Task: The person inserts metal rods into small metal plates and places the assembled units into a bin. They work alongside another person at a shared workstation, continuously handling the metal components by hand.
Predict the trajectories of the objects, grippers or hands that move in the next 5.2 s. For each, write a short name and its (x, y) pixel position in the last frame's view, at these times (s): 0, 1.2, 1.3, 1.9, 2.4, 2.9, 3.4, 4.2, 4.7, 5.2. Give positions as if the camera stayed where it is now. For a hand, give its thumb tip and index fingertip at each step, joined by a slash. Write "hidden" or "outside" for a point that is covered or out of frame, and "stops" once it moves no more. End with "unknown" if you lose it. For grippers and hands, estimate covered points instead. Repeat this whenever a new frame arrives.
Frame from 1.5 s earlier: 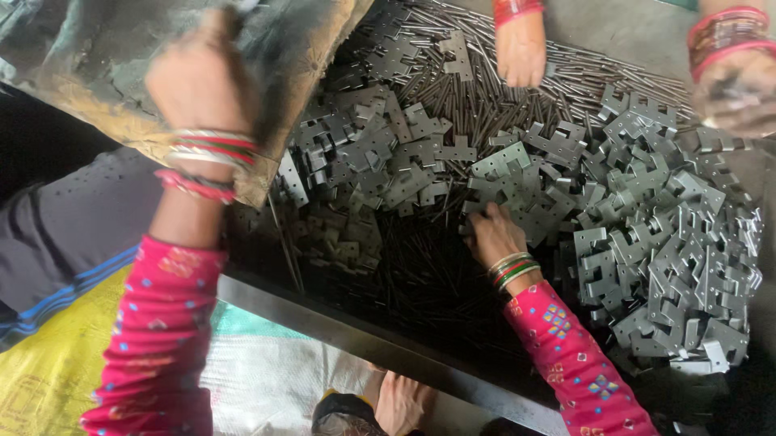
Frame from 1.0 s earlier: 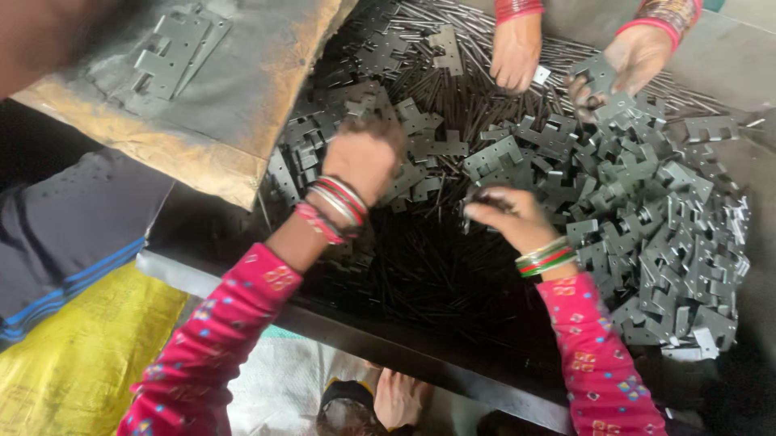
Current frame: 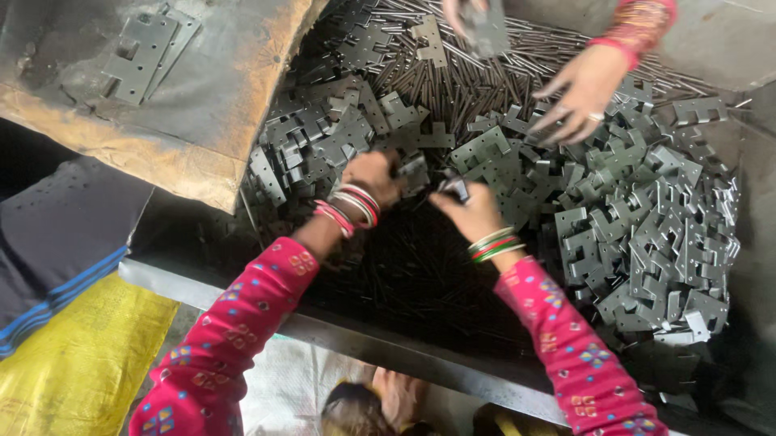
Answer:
notched metal hinge plate: (453, 189) (183, 7) (177, 25) (134, 62) (134, 62) (134, 62) hidden hidden hidden hidden
notched metal hinge plate: (412, 173) (191, 16) (186, 31) (147, 68) (147, 68) (147, 68) hidden hidden hidden hidden
notched metal hinge plate: hidden (500, 181) (498, 182) (564, 119) (471, 185) (460, 194) (469, 204) (191, 30) (151, 66) (151, 66)
notched metal hinge plate: hidden hidden hidden hidden (407, 184) (388, 162) (438, 195) (199, 36) (164, 70) (164, 70)
notched metal hinge plate: hidden hidden hidden hidden hidden hidden hidden (551, 170) (536, 183) (433, 196)
notched metal hinge plate: hidden hidden hidden hidden hidden hidden hidden hidden (341, 124) (358, 134)
left hand: (406, 185)/(394, 169) (173, 55)/(166, 13) (152, 50)/(141, 19) (382, 184)/(393, 172) (398, 184)/(401, 164) (387, 138)/(391, 138) (438, 207)/(439, 177) (211, 75)/(172, 26) (352, 156)/(350, 154) (371, 153)/(363, 145)
right hand: (439, 200)/(446, 197) (474, 218)/(489, 193) (477, 216)/(484, 195) (577, 164)/(568, 139) (470, 198)/(460, 185) (462, 209)/(456, 195) (467, 182)/(454, 183) (531, 192)/(547, 182) (571, 161)/(568, 154) (434, 206)/(437, 192)

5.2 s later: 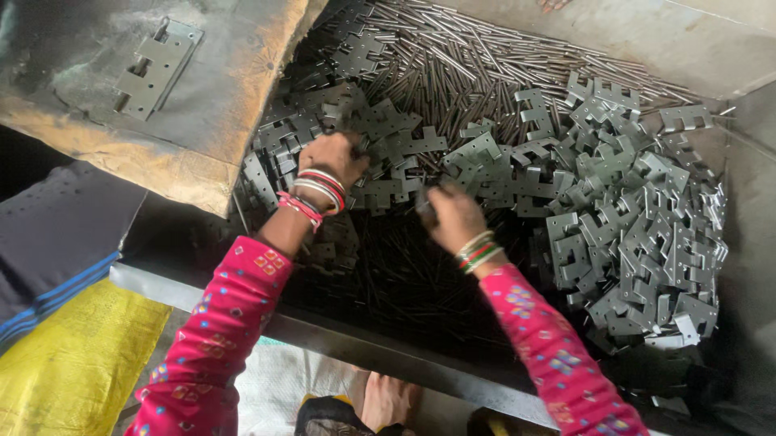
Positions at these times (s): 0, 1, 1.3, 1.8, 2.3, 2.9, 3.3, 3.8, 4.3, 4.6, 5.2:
notched metal hinge plate: (426, 201) (438, 192) (322, 50) (143, 70) stops
notched metal hinge plate: (352, 139) (424, 189) (332, 58) (151, 74) stops
notched metal hinge plate: hidden hidden hidden (452, 191) (492, 201) (426, 213) (418, 219) (488, 195) (436, 187) (418, 186) (406, 170)
notched metal hinge plate: hidden hidden hidden hidden hidden (340, 123) (340, 122) (382, 141) (417, 192) (407, 188) (396, 171)
thin metal rod: hidden hidden hidden hidden hidden hidden hidden (488, 168) (443, 181) (413, 186) (400, 170)
notched metal hinge plate: hidden hidden hidden hidden hidden hidden hidden hidden hidden (488, 154) (510, 151)
left hand: (364, 159)/(356, 150) (422, 202)/(421, 174) (297, 110)/(296, 74) (285, 113)/(274, 91) (363, 186)/(364, 188) (354, 161)/(332, 151) (363, 159)/(341, 156) (365, 125)/(376, 144) (430, 207)/(424, 186) (403, 177)/(407, 166) (395, 178)/(399, 155)
right hand: (427, 211)/(429, 197) (451, 167)/(432, 177) (435, 204)/(445, 197) (437, 214)/(443, 197) (518, 148)/(493, 164) (439, 222)/(431, 204) (429, 224)/(421, 208) (487, 172)/(470, 176) (434, 183)/(425, 191) (464, 181)/(466, 165) (511, 138)/(505, 140)

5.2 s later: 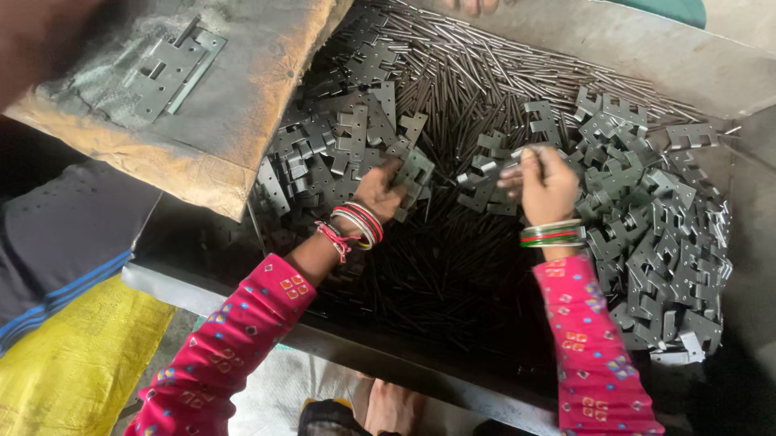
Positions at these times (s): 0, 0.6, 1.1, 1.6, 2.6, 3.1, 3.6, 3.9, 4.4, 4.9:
notched metal hinge plate: (416, 179) (405, 133) (140, 28) (131, 49) (131, 49) (131, 49) hidden hidden hidden hidden
notched metal hinge plate: (406, 179) (397, 138) (145, 35) (140, 54) (140, 54) (140, 54) hidden hidden hidden hidden
notched metal hinge plate: (521, 163) (453, 214) (415, 230) (428, 224) (452, 211) (399, 172) (100, 4) hidden hidden hidden
notched metal hinge plate: hidden hidden hidden (393, 199) (421, 185) (389, 168) (90, 5) hidden hidden hidden
notched metal hinge plate: hidden hidden hidden hidden hidden hidden (543, 195) (530, 190) (630, 173) (407, 232)
left hand: (406, 187)/(410, 164) (366, 162)/(386, 122) (119, 43)/(112, 18) (380, 206)/(384, 200) (418, 207)/(417, 189) (378, 186)/(373, 172) (101, 30)/(91, 15) (209, 57)/(198, 36) (399, 209)/(406, 184) (385, 152)/(387, 142)
right hand: (523, 151)/(517, 153) (456, 210)/(442, 202) (431, 243)/(424, 220) (434, 241)/(433, 222) (453, 196)/(436, 197) (529, 231)/(538, 205) (528, 209)/(537, 200) (536, 185)/(542, 185) (639, 181)/(617, 175) (431, 244)/(427, 233)

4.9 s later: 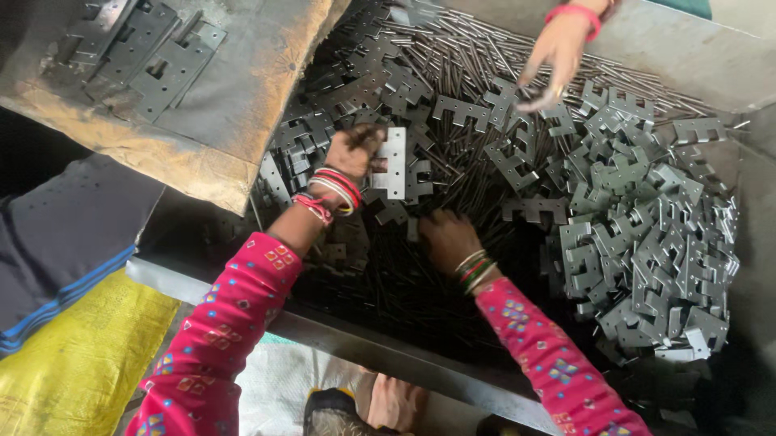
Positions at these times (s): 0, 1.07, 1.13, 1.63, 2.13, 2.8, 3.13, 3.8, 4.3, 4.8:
notched metal hinge plate: (410, 225) (446, 187) (437, 184) (457, 172) hidden hidden hidden hidden hidden hidden
notched metal hinge plate: (390, 162) (434, 181) (430, 181) (448, 176) hidden hidden hidden hidden hidden hidden
notched metal hinge plate: hidden hidden hidden hidden (533, 166) (616, 186) (485, 178) (549, 188) (436, 168) hidden
notched metal hinge plate: hidden hidden hidden hidden hidden (395, 164) (413, 162) (413, 146) (428, 166) hidden
left hand: (387, 144)/(390, 135) (424, 199)/(427, 176) (423, 192)/(421, 171) (427, 190)/(437, 160) (235, 8)/outside (386, 201)/(396, 191) (404, 174)/(398, 161) (402, 150)/(403, 141) (419, 172)/(424, 145) unknown
right hand: (434, 238)/(429, 226) (455, 207)/(470, 189) (477, 202)/(494, 180) (525, 189)/(536, 178) (541, 160)/(550, 157) (665, 158)/(618, 149) (464, 173)/(474, 187) (548, 156)/(540, 157) (483, 197)/(503, 192) (514, 214)/(523, 211)

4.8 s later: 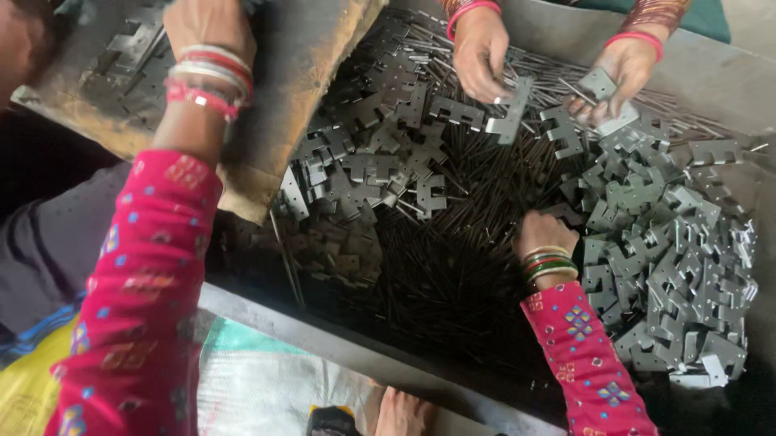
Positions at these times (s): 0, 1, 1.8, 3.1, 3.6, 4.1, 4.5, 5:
notched metal hinge plate: (555, 216) (555, 211) (558, 165) (248, 12) (229, 26) hidden hidden hidden
notched metal hinge plate: hidden (432, 162) (412, 148) (241, 17) (223, 31) hidden hidden hidden
notched metal hinge plate: hidden hidden hidden (628, 199) (588, 192) (463, 200) (570, 178) (485, 195)
notched metal hinge plate: hidden hidden hidden hidden (389, 141) (387, 138) (408, 134) (457, 184)
thin metal rod: hidden hidden hidden hidden hidden (437, 199) (514, 190) (483, 190)
right hand: (525, 232)/(534, 230) (591, 181)/(558, 185) (542, 162)/(541, 161) (585, 215)/(615, 220) (655, 169)/(613, 176) (469, 214)/(472, 194) (556, 166)/(551, 170) (476, 191)/(480, 194)

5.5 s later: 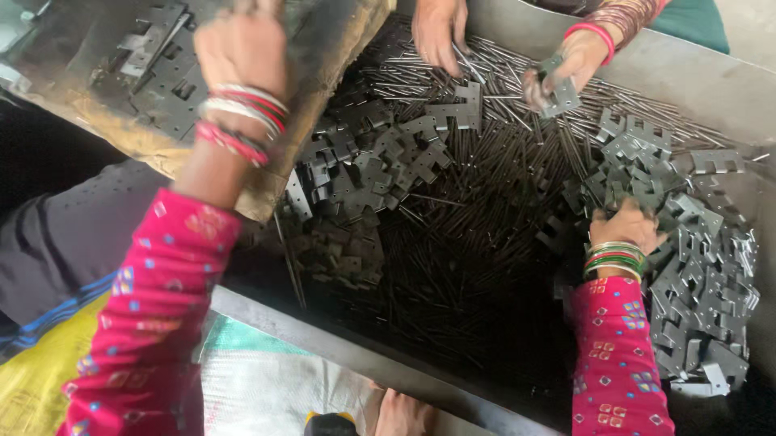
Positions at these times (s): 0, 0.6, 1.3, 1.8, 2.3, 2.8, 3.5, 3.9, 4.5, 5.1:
notched metal hinge plate: (624, 200) (576, 180) (527, 189) (516, 176) (461, 191) (236, 55) (227, 87) (227, 87) hidden hidden
notched metal hinge plate: hidden hidden (390, 171) (420, 158) (450, 189) (245, 60) (237, 94) (237, 94) hidden hidden
thin metal rod: hidden hidden (511, 208) (472, 196) hidden hidden hidden hidden hidden hidden
notched metal hinge plate: hidden hidden hidden hidden hidden (586, 228) (567, 235) (538, 231) (556, 196) (513, 223)
left hand: (267, 40)/(266, 10) (413, 157)/(423, 139) (388, 150)/(390, 144) (397, 158)/(405, 138) (452, 206)/(454, 171) (229, 83)/(215, 43) (376, 200)/(372, 201) (367, 195)/(374, 177) (371, 203)/(379, 191) (378, 225)/(378, 190)
right hand: (600, 215)/(624, 207) (574, 182)/(589, 177) (523, 169)/(507, 183) (497, 182)/(497, 181) (472, 185)/(457, 188) (572, 239)/(598, 234) (582, 225)/(594, 216) (562, 228)/(561, 223) (534, 220)/(516, 208) (502, 228)/(498, 205)

